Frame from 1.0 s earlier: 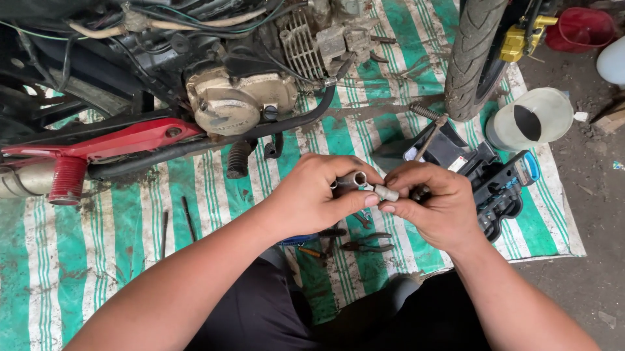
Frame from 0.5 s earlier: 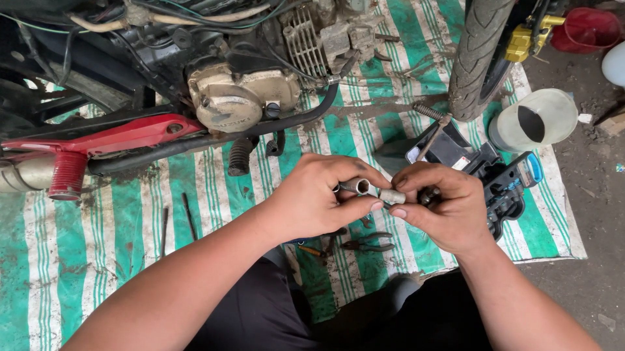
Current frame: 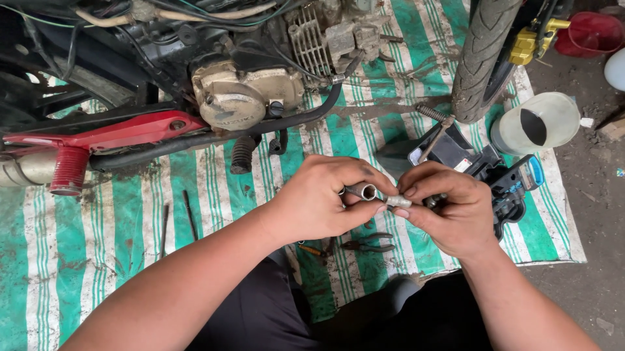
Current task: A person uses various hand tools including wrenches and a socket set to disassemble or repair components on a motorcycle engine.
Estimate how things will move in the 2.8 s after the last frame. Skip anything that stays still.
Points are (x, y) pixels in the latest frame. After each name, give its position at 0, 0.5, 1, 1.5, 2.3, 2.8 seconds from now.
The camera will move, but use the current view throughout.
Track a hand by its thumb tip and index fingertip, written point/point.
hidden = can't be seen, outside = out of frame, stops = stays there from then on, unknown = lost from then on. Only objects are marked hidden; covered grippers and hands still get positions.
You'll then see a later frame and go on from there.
silver multi-way socket wrench: (371, 195) (373, 196) (370, 190) (349, 160) (341, 155) (324, 163)
small dark metal part with thin shaft: (435, 202) (440, 206) (430, 200) (408, 181) (395, 183) (395, 185)
left hand: (380, 201)/(392, 195) (387, 208)/(392, 196) (375, 199)/(383, 190) (355, 175)/(360, 163) (352, 168)/(340, 176) (334, 166)/(333, 165)
right hand: (394, 212)/(407, 197) (398, 210)/(408, 205) (392, 210)/(401, 183) (409, 199)/(399, 163) (381, 189)/(378, 182) (399, 198)/(379, 187)

